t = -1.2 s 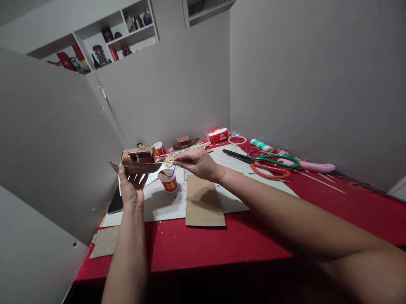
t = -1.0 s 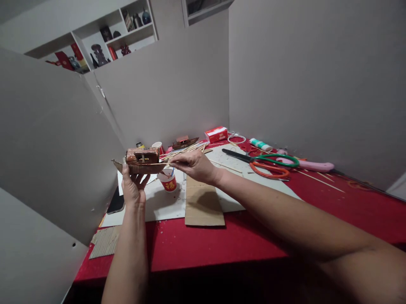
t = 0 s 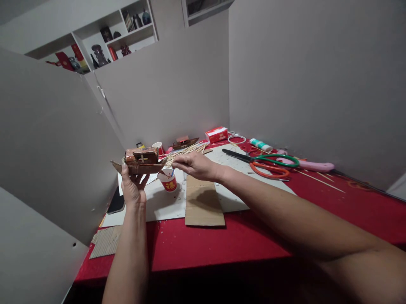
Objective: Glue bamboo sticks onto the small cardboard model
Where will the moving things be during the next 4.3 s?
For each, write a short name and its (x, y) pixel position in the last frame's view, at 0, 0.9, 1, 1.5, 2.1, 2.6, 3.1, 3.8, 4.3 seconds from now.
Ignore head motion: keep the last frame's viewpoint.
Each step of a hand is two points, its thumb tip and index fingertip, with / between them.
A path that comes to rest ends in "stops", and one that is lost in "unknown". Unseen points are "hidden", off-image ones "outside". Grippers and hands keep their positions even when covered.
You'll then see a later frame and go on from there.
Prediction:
small brown cardboard boat model: (139, 161) (144, 163) (140, 162) (136, 162) (134, 161) (134, 161) (131, 162) stops
thin bamboo applicator stick: (162, 164) (161, 165) (162, 164) (164, 162) (164, 162) (164, 162) (162, 166) (170, 154) (172, 169)
left hand: (125, 163)/(131, 161) (130, 163)/(137, 162) (127, 164)/(133, 162) (121, 164)/(129, 163) (120, 165)/(129, 163) (119, 166)/(127, 164) (116, 167)/(125, 164) (108, 171)/(119, 167) (110, 169)/(120, 166)
right hand: (172, 165)/(176, 172) (170, 168)/(173, 173) (171, 167)/(176, 173) (173, 165)/(178, 170) (173, 165)/(178, 171) (173, 164)/(177, 170) (173, 166)/(175, 170) (180, 154)/(177, 154) (169, 163)/(174, 170)

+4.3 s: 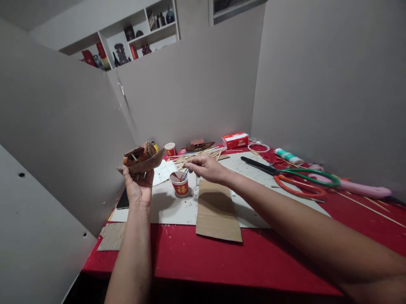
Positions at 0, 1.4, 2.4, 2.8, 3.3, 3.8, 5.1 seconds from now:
small brown cardboard boat model: (141, 159) (146, 156) (143, 161) (146, 162) (151, 161) stops
thin bamboo applicator stick: (186, 171) (184, 171) (191, 164) (196, 153) (177, 163) (172, 168) (172, 170)
left hand: (123, 164)/(133, 163) (138, 164)/(135, 158) (129, 166)/(135, 164) (132, 166)/(137, 164) (136, 166)/(142, 163) (137, 166)/(143, 163) (137, 167)/(146, 163)
right hand: (184, 165)/(188, 173) (183, 167)/(183, 174) (195, 153)/(197, 162) (206, 141)/(208, 149) (184, 158)/(188, 158) (179, 167)/(181, 170) (180, 178)/(175, 176)

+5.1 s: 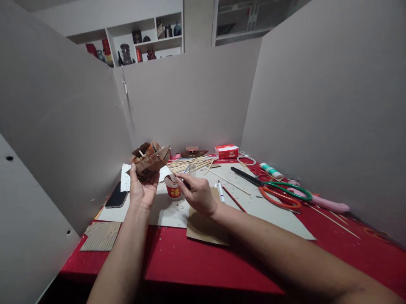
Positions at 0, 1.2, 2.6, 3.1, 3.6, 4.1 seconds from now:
small brown cardboard boat model: (150, 159) (136, 159) (139, 159) (140, 160) (141, 160) (148, 161)
thin bamboo applicator stick: (170, 171) hidden (187, 178) (189, 184) (188, 184) (173, 171)
left hand: (135, 164)/(143, 162) (119, 165)/(129, 162) (123, 164)/(133, 162) (124, 164)/(134, 162) (125, 165)/(134, 163) (133, 165)/(142, 164)

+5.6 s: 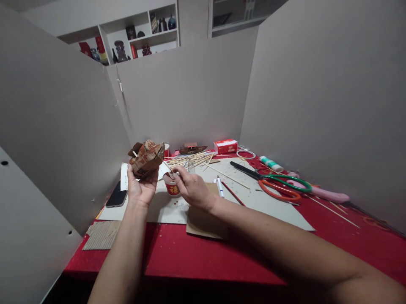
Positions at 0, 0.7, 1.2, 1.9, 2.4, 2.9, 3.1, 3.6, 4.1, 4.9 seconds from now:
small brown cardboard boat model: (147, 158) (147, 157) (147, 157) (147, 157) (146, 158) (139, 158) (137, 159) (138, 159) (140, 159) (140, 153)
thin bamboo applicator stick: (167, 166) (172, 159) (169, 166) (164, 169) (169, 165) (176, 148) (176, 152) (179, 165) (176, 176) (175, 176)
left hand: (131, 164)/(143, 162) (131, 164)/(146, 162) (131, 164)/(145, 162) (131, 164)/(144, 162) (129, 164)/(142, 162) (123, 164)/(131, 161) (121, 164)/(130, 161) (121, 164)/(131, 163) (121, 164)/(132, 162) (147, 164)/(127, 161)
right hand: (174, 175)/(171, 174) (179, 168)/(175, 166) (175, 175)/(171, 172) (174, 178)/(170, 175) (177, 176)/(173, 171) (186, 158)/(182, 155) (188, 154)/(186, 154) (185, 162)/(186, 161) (178, 174)/(176, 179) (177, 175)/(175, 179)

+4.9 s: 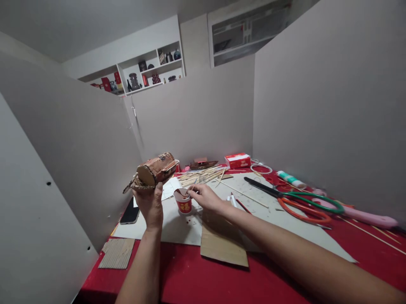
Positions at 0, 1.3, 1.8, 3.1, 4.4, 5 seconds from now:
small brown cardboard boat model: (154, 172) (154, 176) (156, 177) (162, 174) stops
thin bamboo applicator stick: (187, 193) (194, 185) (196, 185) (189, 166) (182, 168) (171, 184)
left hand: (160, 182)/(143, 179) (137, 180)/(145, 178) (138, 181)/(147, 184) (144, 181)/(157, 181) (145, 180)/(157, 181) (147, 180)/(155, 178)
right hand: (189, 192)/(187, 196) (196, 175)/(200, 182) (201, 177)/(206, 181) (202, 167)/(202, 168) (194, 172)/(194, 170) (184, 191)/(179, 193)

